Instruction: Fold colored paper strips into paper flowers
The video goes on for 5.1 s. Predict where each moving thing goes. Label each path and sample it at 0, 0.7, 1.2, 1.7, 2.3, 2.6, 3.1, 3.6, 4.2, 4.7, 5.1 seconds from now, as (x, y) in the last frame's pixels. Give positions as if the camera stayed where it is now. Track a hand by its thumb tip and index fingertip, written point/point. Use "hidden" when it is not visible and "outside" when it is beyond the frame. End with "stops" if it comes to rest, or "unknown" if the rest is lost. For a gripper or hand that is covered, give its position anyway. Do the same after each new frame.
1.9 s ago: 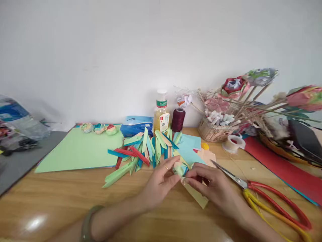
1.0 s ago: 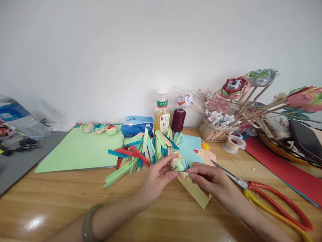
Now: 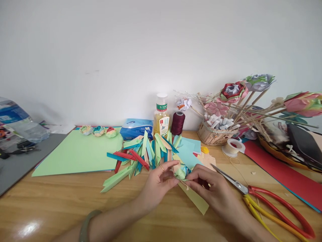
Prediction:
blue, green and peach paper flower: (181, 173) (180, 176) (179, 182) (177, 181) (176, 183) (177, 186) (177, 184) (177, 182) (175, 174) (179, 178) (179, 179)
left hand: (180, 179)/(180, 162) (174, 181)/(176, 172) (179, 182)/(181, 164) (187, 195)/(183, 173) (189, 200)/(182, 175) (187, 205)/(181, 179) (187, 203)/(182, 176) (186, 199)/(184, 169) (181, 185)/(175, 158) (183, 195)/(178, 159) (182, 195)/(179, 161)
right hand: (185, 180)/(186, 187) (185, 173)/(190, 188) (187, 183)/(192, 188) (187, 175)/(192, 183) (187, 179)/(185, 184) (184, 177)/(188, 186) (194, 172)/(194, 178) (192, 170)/(195, 182) (184, 178)/(183, 173) (191, 179)/(186, 175) (190, 179)/(184, 175)

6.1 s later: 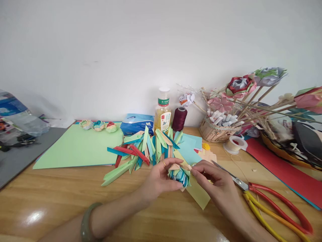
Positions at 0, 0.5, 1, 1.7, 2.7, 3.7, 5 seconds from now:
left hand: (184, 188)/(183, 163) (183, 181)/(177, 162) (183, 182)/(178, 160) (187, 186)/(186, 166) (189, 191)/(183, 164) (191, 188)/(184, 166) (183, 177)/(182, 162)
right hand: (192, 169)/(190, 179) (187, 173)/(182, 170) (185, 176)/(181, 170) (187, 170)/(185, 175) (191, 178)/(184, 173) (194, 174)/(191, 174) (196, 174)/(192, 176)

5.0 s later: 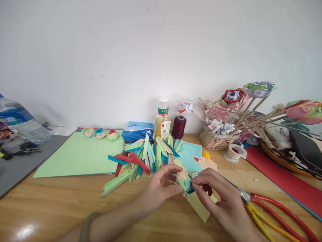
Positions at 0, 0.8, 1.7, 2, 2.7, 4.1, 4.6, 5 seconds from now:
blue, green and peach paper flower: (185, 182) (180, 182) (179, 182) (178, 183) (179, 183) (178, 177) (180, 185) (181, 187)
left hand: (183, 187)/(181, 171) (185, 193)/(178, 172) (184, 191)/(178, 174) (187, 195)/(179, 177) (185, 193)/(180, 175) (183, 190)/(173, 162) (186, 201)/(182, 174) (185, 203)/(182, 176)
right hand: (195, 184)/(191, 186) (194, 192)/(190, 194) (192, 186)/(188, 192) (192, 188)/(188, 194) (191, 187)/(189, 193) (198, 183)/(195, 182) (194, 183)/(190, 181) (194, 181)/(191, 180)

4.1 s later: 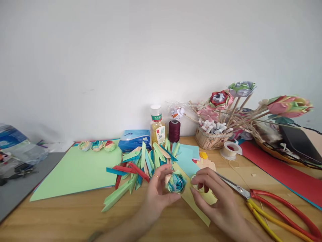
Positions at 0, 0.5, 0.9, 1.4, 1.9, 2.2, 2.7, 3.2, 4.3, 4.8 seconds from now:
blue, green and peach paper flower: (176, 183) (178, 191) (180, 193) (183, 200) (179, 190) stops
left hand: (181, 196)/(170, 168) (185, 207)/(179, 180) (185, 209)/(179, 181) (181, 191)/(182, 183) (185, 203)/(183, 183) (183, 201)/(182, 185) stops
right hand: (195, 187)/(192, 187) (192, 187)/(187, 186) (192, 186)/(188, 185) (191, 190)/(187, 192) (185, 188)/(186, 195) (187, 190)/(185, 197) (189, 194)/(185, 199) (189, 191)/(185, 199) (184, 190)/(186, 199) (183, 190)/(185, 198)

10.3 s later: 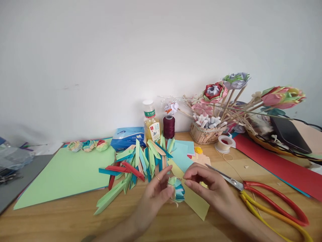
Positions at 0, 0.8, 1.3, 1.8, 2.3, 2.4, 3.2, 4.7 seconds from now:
blue, green and peach paper flower: (177, 190) (174, 196) (173, 196) (173, 193) (171, 195) (171, 197) (174, 188) (173, 188)
left hand: (172, 186)/(173, 169) (169, 176)/(181, 192) (170, 176)/(177, 195) (169, 173)/(178, 189) (168, 171)/(181, 189) (168, 172)/(180, 189) (164, 176)/(180, 184) (173, 186)/(176, 175)
right hand: (183, 180)/(186, 186) (183, 179)/(185, 184) (185, 187)/(178, 186) (185, 180)/(180, 185) (186, 177)/(182, 179) (183, 182)/(180, 180) (180, 189)/(181, 191) (180, 179)/(180, 182)

